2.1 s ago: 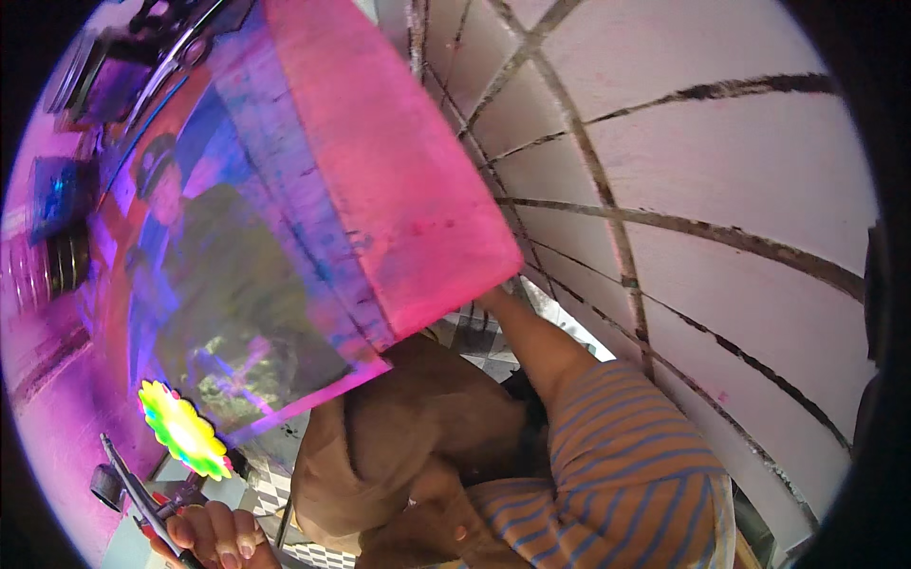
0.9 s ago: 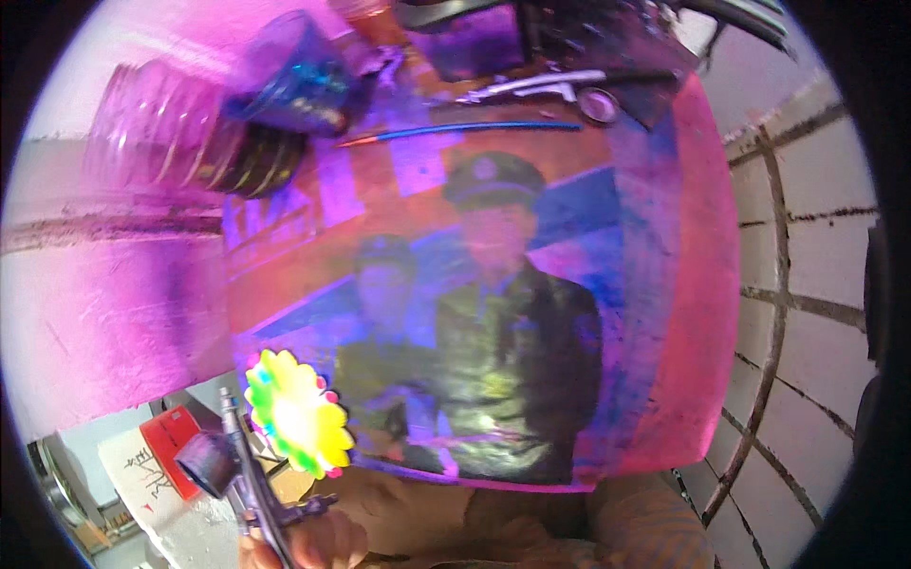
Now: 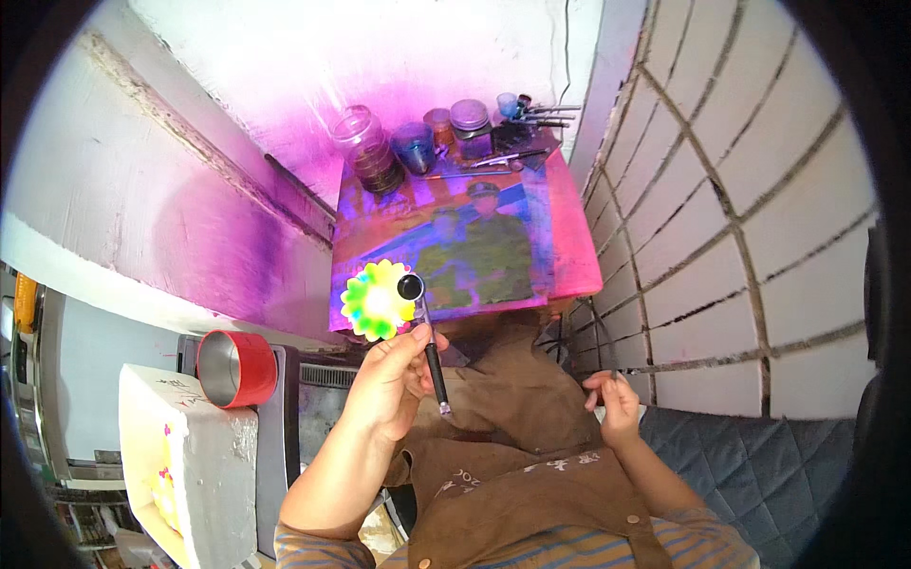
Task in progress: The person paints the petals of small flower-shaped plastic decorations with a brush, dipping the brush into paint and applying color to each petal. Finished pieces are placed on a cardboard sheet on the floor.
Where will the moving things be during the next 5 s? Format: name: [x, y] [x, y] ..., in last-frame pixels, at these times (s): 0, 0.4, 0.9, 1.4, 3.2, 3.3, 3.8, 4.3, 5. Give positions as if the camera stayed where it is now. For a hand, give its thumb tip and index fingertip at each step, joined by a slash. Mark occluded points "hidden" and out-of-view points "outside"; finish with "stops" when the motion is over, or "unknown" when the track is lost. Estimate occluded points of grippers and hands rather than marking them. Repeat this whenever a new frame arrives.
airbrush with black handle: [428, 339] [418, 362] [408, 343] [393, 353] [494, 291] [494, 291] [499, 292] [513, 293] [529, 242]
black air hose: [598, 339] [692, 350] [725, 555] outside [520, 290] [521, 290] [530, 286] [532, 279] [538, 262]
left hand: [419, 327]/[437, 344] [406, 351]/[426, 365] [400, 333]/[413, 342] [381, 337]/[399, 349] [489, 273]/[505, 301] [490, 271]/[505, 299] [472, 279]/[482, 272] [495, 273]/[519, 255] [498, 241]/[520, 228]
right hand: [610, 380]/[591, 388] [672, 404]/[638, 371] outside/[636, 514] outside/[530, 546] [502, 303]/[490, 296] [503, 302]/[491, 294] [513, 298]/[501, 291] [518, 291]/[503, 288] [546, 266]/[538, 263]

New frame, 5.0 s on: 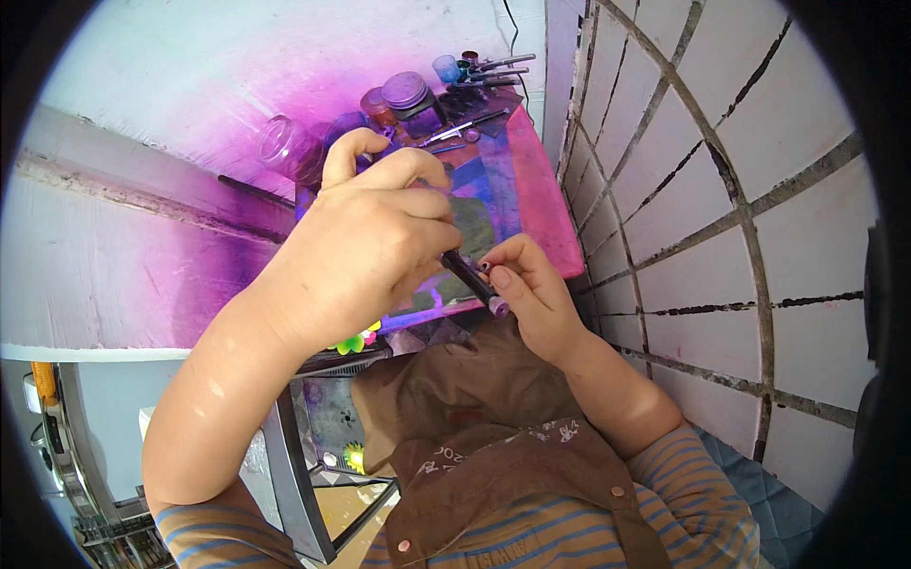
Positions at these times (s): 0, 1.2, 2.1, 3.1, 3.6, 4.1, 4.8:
airbrush with black handle: [453, 262] [452, 250] [475, 258] [541, 246] [554, 242] [566, 240] [561, 251]
black air hose: [485, 267] [521, 275] hidden hidden [540, 340] [531, 332] [539, 327]
green and yellow flower decoration: [356, 337] [356, 337] [356, 337] [356, 337] [356, 337] [356, 337] [330, 327]
left hand: [415, 266]/[439, 247] [415, 257]/[443, 237] [437, 259]/[465, 243] [361, 317]/[332, 270] [412, 420]/[387, 396] [378, 394]/[358, 377] [340, 352]/[347, 346]
right hand: [494, 272]/[487, 267] [498, 272]/[502, 260] [503, 261]/[490, 255] [519, 224]/[522, 235] [535, 220]/[535, 227] [556, 221]/[549, 217] [548, 218]/[547, 225]

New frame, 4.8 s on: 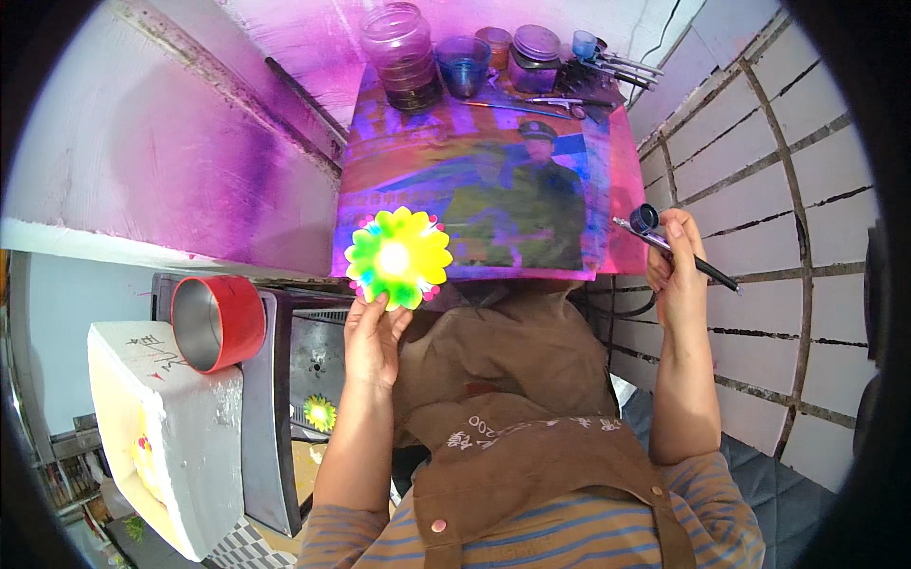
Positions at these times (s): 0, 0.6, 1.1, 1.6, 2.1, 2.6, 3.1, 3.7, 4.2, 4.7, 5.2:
airbrush with black handle: [672, 250] [629, 255] [608, 234] [628, 248] [633, 254] [598, 241] [596, 237] [612, 242] [616, 244] [618, 250] [619, 266]
green and yellow flower decoration: [397, 259] [401, 272] [478, 245] [487, 249] [468, 236] [460, 239] [487, 244] [500, 248] [494, 247] [487, 244] [476, 241]
left hand: [375, 292]/[381, 287] [368, 296]/[368, 297] [407, 275]/[397, 269] [405, 276]/[398, 269] [393, 270]/[380, 258] [392, 237]/[406, 240] [416, 258]/[418, 255] [412, 260]/[413, 258] [407, 261]/[408, 255] [396, 261]/[397, 255] [384, 260]/[385, 254]
right hand: [674, 219]/[662, 223] [614, 228]/[607, 228] [583, 205]/[575, 194] [605, 219]/[595, 201] [608, 223]/[598, 210] [571, 221]/[569, 217] [570, 216]/[567, 209] [585, 217]/[582, 205] [592, 217]/[585, 208] [601, 224]/[593, 213] [600, 241]/[591, 228]

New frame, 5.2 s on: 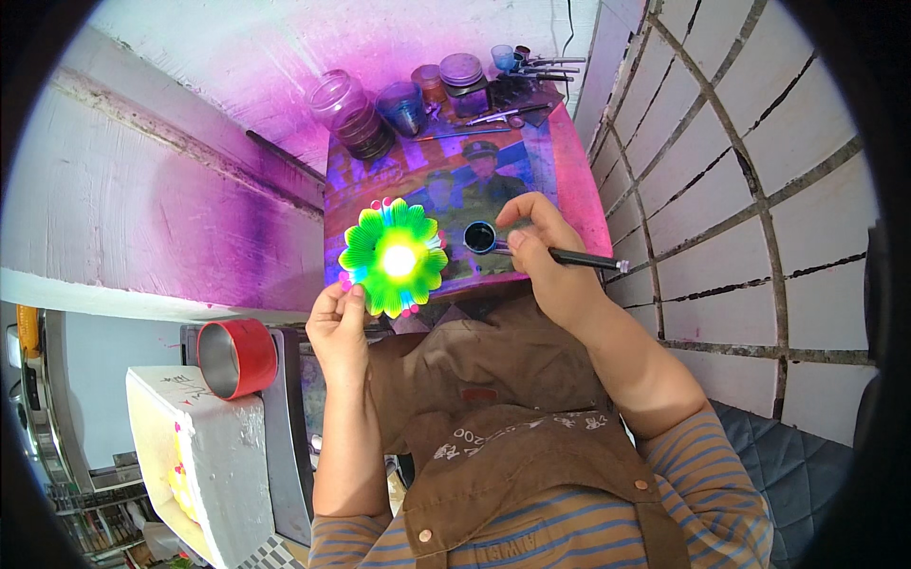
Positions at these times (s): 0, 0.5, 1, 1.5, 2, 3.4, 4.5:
airbrush with black handle: [541, 253] [544, 249] [515, 233] [511, 217] [516, 215] [515, 254] [526, 219]
green and yellow flower decoration: [394, 257] [380, 251] [416, 252] [414, 250] [410, 251] [377, 247] [363, 261]
left hand: [354, 287]/[356, 282] [368, 289]/[354, 276] [342, 261]/[364, 265] [363, 262]/[373, 265] [360, 264]/[371, 261] [329, 272]/[338, 265] [310, 294]/[317, 288]
right hand: [515, 235]/[508, 225] [510, 228]/[512, 226] [480, 223]/[485, 219] [476, 208]/[482, 205] [484, 204]/[485, 198] [480, 243]/[483, 233] [507, 199]/[500, 200]

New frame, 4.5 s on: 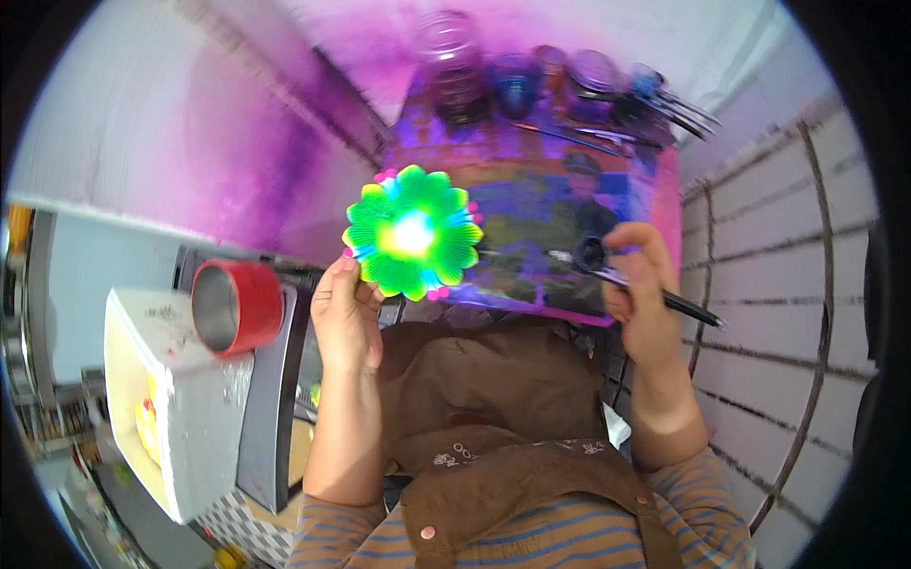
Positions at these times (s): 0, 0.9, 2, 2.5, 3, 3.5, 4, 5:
airbrush with black handle: [635, 284] [691, 219] [701, 259] [725, 244] [736, 247] [755, 287] [671, 320] [654, 304]
black air hose: [623, 367] [603, 352] [623, 359] [661, 331] [666, 340] hidden hidden hidden
green and yellow flower decoration: [411, 233] [366, 500] [311, 488] [311, 488] [311, 488] hidden hidden hidden
yellow flower decoration: hidden hidden [157, 440] [156, 414] [113, 528] [231, 461] [496, 273] [467, 259]
left hand: [347, 263]/[356, 258] [358, 530]/[359, 526] [146, 432]/[122, 420] [156, 420]/[126, 412] [98, 512]/[94, 493] [225, 506]/[216, 476] [460, 309]/[449, 297] [434, 297]/[425, 284]
right hand: [628, 257]/[613, 248] [688, 184]/[639, 161] [708, 228]/[675, 206] [734, 211]/[702, 185] [741, 218]/[708, 191] [750, 253]/[727, 229] [647, 290]/[645, 282] [637, 279]/[631, 272]

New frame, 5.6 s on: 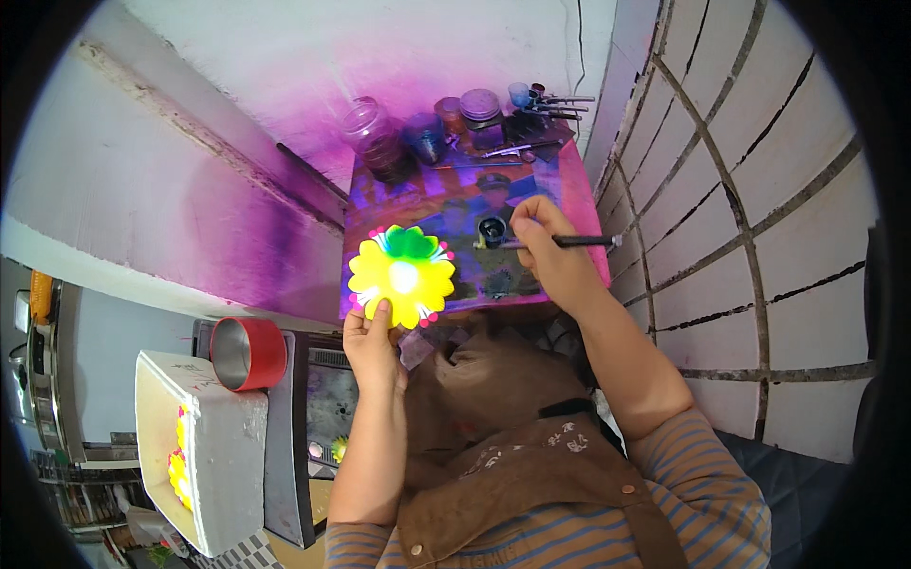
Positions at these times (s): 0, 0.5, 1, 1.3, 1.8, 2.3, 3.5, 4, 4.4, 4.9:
airbrush with black handle: [544, 242] [561, 212] [547, 227] [547, 230] [560, 230] [558, 251] [558, 245] [553, 245] [550, 247] [551, 252]
yellow flower decoration: [401, 277] [401, 273] [420, 254] [429, 255] [419, 257] [412, 257] [426, 270] [441, 264] [448, 267] [465, 279]
left hand: [382, 302]/[376, 297] [376, 286]/[380, 285] [412, 288]/[400, 281] [419, 291]/[409, 284] [412, 293]/[400, 287] [405, 294]/[395, 288] [345, 289]/[385, 277] [388, 247]/[415, 265] [392, 241]/[422, 252] [420, 256]/[433, 262]
right hand: [514, 224]/[514, 228] [536, 191]/[538, 200] [515, 211]/[518, 210] [521, 211]/[517, 211] [537, 213]/[533, 211] [538, 228]/[533, 227] [526, 219]/[528, 225] [523, 225]/[527, 230] [519, 234]/[525, 235] [524, 241]/[530, 239]

